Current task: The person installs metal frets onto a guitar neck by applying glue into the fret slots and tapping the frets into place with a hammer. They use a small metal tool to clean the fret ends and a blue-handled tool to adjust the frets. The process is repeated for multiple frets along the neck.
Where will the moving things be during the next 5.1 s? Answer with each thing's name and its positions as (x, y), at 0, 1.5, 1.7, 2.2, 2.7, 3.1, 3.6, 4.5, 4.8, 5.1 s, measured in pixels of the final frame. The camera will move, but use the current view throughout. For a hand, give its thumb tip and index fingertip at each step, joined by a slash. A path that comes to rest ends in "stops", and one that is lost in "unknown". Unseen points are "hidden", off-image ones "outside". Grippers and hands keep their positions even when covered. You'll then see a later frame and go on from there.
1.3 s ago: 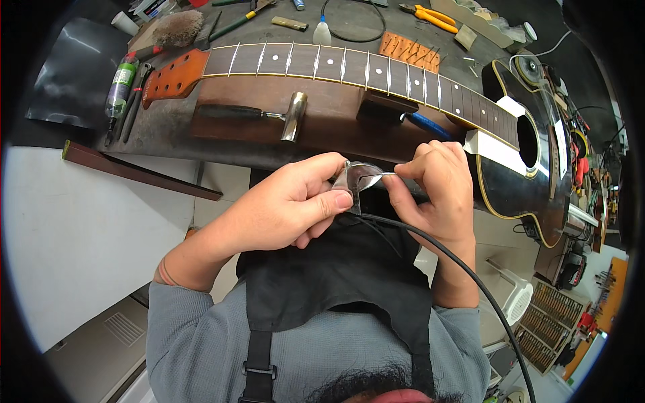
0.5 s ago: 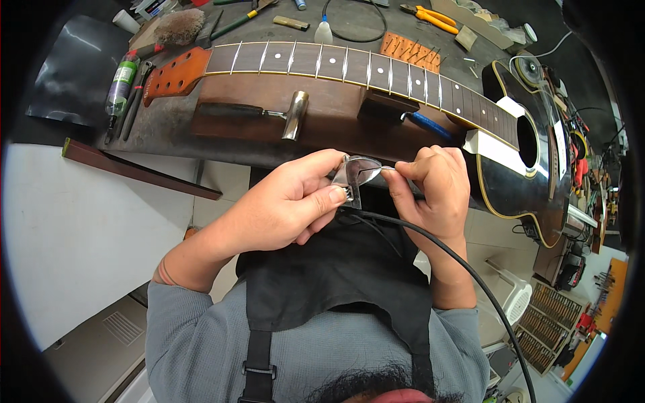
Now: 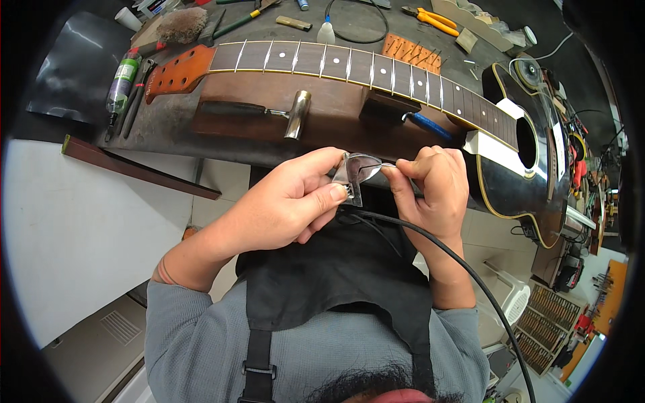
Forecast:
adjustable wrench: (348, 175) (143, 129) stops
curved metal fret wire: (381, 165) (385, 159) (391, 159) (376, 132) (362, 144) (374, 149) stops
black and red end nippers: (135, 94) (135, 94) (137, 69) (103, 126) (313, 165) (330, 168) stops
left hand: (344, 186)/(361, 174) (143, 91)/(133, 82) (144, 82)/(139, 81) (162, 164)/(163, 88) (298, 214)/(334, 143) (311, 215)/(346, 143) (315, 213)/(345, 140) (347, 195)/(346, 144) (345, 197)/(346, 144) (338, 200)/(343, 140)
right hand: (383, 169)/(408, 173) (389, 166)/(393, 160) (392, 169)/(398, 161) (377, 147)/(384, 137) (366, 160)/(367, 145) (377, 164)/(376, 147) (373, 162)/(373, 145) (373, 158)/(372, 141) (376, 163)/(373, 146) (377, 163)/(373, 151)

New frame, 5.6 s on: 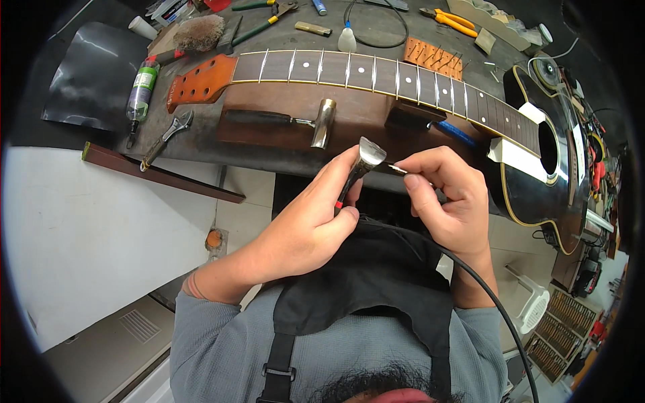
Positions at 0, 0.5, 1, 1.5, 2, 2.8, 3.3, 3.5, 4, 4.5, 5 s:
curved metal fret wire: (400, 170) (398, 162) (398, 163) (396, 162) (399, 161) (394, 159) (393, 156) (399, 160) (410, 195) (394, 144) (394, 150)
black and red end nippers: (355, 175) (358, 179) (361, 179) (362, 180) (359, 176) (355, 176) (354, 175) (352, 176) (357, 198) (347, 167) (352, 169)
left hand: (354, 213)/(368, 146) (356, 217)/(372, 151) (361, 217)/(370, 157) (374, 209)/(372, 155) (372, 203)/(368, 154) (373, 203)/(366, 155) (374, 203)/(369, 154) (375, 203)/(378, 158) (346, 240)/(393, 194) (340, 210)/(371, 134) (341, 207)/(367, 132)
right hand: (410, 177)/(402, 164) (407, 171)/(401, 158) (403, 175)/(400, 161) (398, 175)/(401, 163) (399, 170)/(413, 173) (396, 167)/(420, 185) (399, 168)/(422, 182) (393, 169)/(412, 165) (389, 178)/(405, 172) (399, 156)/(396, 145) (397, 161)/(394, 148)

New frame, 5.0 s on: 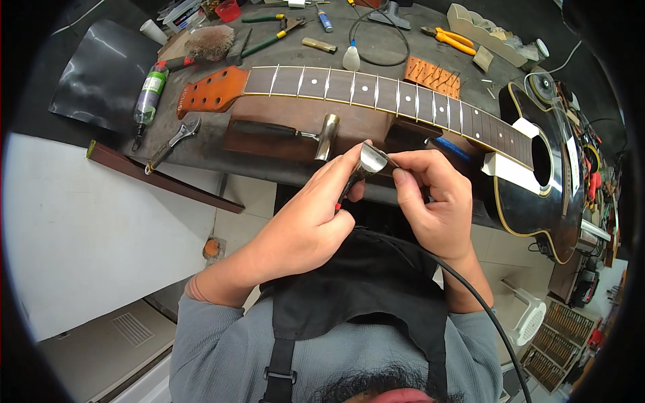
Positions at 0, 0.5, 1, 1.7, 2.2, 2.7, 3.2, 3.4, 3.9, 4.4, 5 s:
curved metal fret wire: (393, 163) (392, 164) (389, 164) (385, 163) (382, 157) (382, 159) (374, 153) (373, 155) (382, 155) (398, 154) (430, 192)
black and red end nippers: (354, 180) (356, 179) (356, 178) (356, 185) (355, 181) (344, 178) (336, 175) (322, 178) (139, 84) (164, 118) (164, 118)
left hand: (342, 216)/(369, 146) (346, 213)/(366, 145) (355, 210)/(364, 153) (371, 200)/(362, 158) (373, 198)/(365, 155) (364, 195)/(354, 151) (352, 200)/(346, 145) (334, 206)/(329, 141) (151, 83)/(142, 72) (346, 156)/(357, 135) (433, 190)/(432, 203)
right hand: (396, 174)/(394, 162) (396, 176)/(393, 162) (395, 177)/(393, 161) (391, 172)/(415, 185) (386, 168)/(413, 184) (386, 179)/(416, 179) (388, 168)/(400, 168) (389, 169)/(399, 171) (395, 176)/(410, 177) (399, 180)/(422, 184) (413, 229)/(440, 158)

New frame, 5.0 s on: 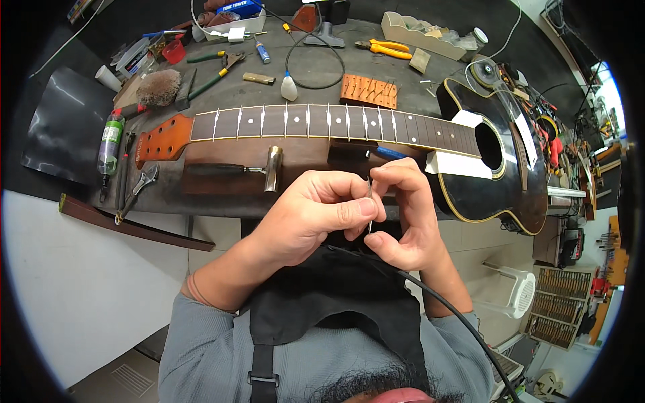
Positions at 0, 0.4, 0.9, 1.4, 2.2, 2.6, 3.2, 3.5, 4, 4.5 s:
curved metal fret wire: (370, 204) (369, 209) (426, 137) (418, 133) (418, 134) (421, 135) (421, 135) (421, 138) (408, 130) (405, 128)
left hand: (371, 202)/(373, 213) (369, 210)/(371, 226) (238, 180)/(246, 159) (220, 182)/(217, 163) (209, 201)/(207, 181) (212, 203)/(210, 183) (210, 202)/(207, 183) (205, 190)/(204, 173) (382, 191)/(400, 170) (392, 198)/(397, 187)
right hand: (362, 240)/(374, 171) (362, 243)/(370, 180) (432, 163)/(431, 119) (426, 160)/(422, 116) (425, 162)/(423, 120) (426, 165)/(424, 121) (423, 166)/(424, 123) (423, 165)/(422, 122) (414, 151)/(412, 112) (410, 147)/(411, 111)

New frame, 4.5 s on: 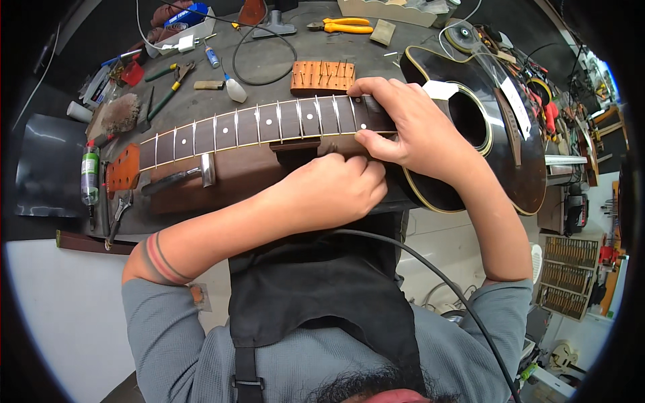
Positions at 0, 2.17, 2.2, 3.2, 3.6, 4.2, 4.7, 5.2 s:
small blue-handled hammer: hidden (328, 116) (328, 116) (324, 109) (325, 107) (321, 100) (322, 98) (318, 93)
left hand: (355, 192)/(360, 180) (286, 131)/(313, 105) (286, 130)/(313, 105) (287, 131)/(308, 103) (284, 128)/(310, 102) (286, 119)/(300, 95) (291, 115)/(301, 93) (294, 107)/(303, 86)

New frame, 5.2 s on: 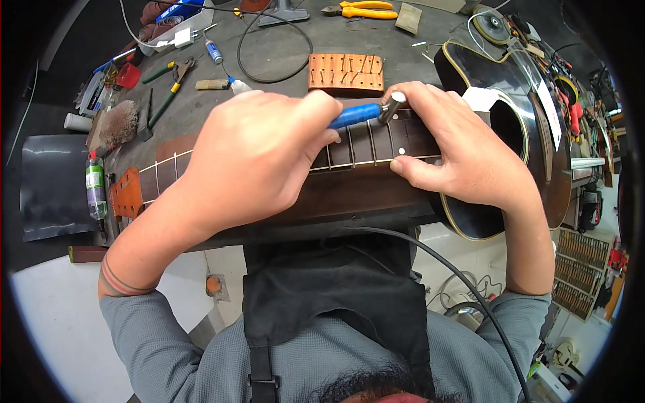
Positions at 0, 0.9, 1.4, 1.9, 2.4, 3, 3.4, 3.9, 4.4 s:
small blue-handled hammer: (353, 116) (359, 128) (360, 132) (364, 132) (368, 155) (363, 144) (363, 114) (359, 109) (361, 102)
left hand: (319, 127)/(331, 100) (315, 145)/(337, 117) (313, 148)/(331, 128) (313, 153)/(345, 122) (304, 168)/(343, 136) (311, 152)/(337, 122) (315, 143)/(343, 109) (309, 132)/(333, 99) (319, 129)/(337, 99)
right hand: (403, 159)/(398, 100) (410, 163)/(398, 107) (407, 162)/(398, 106) (416, 164)/(397, 106) (417, 157)/(398, 105) (400, 164)/(397, 105) stops

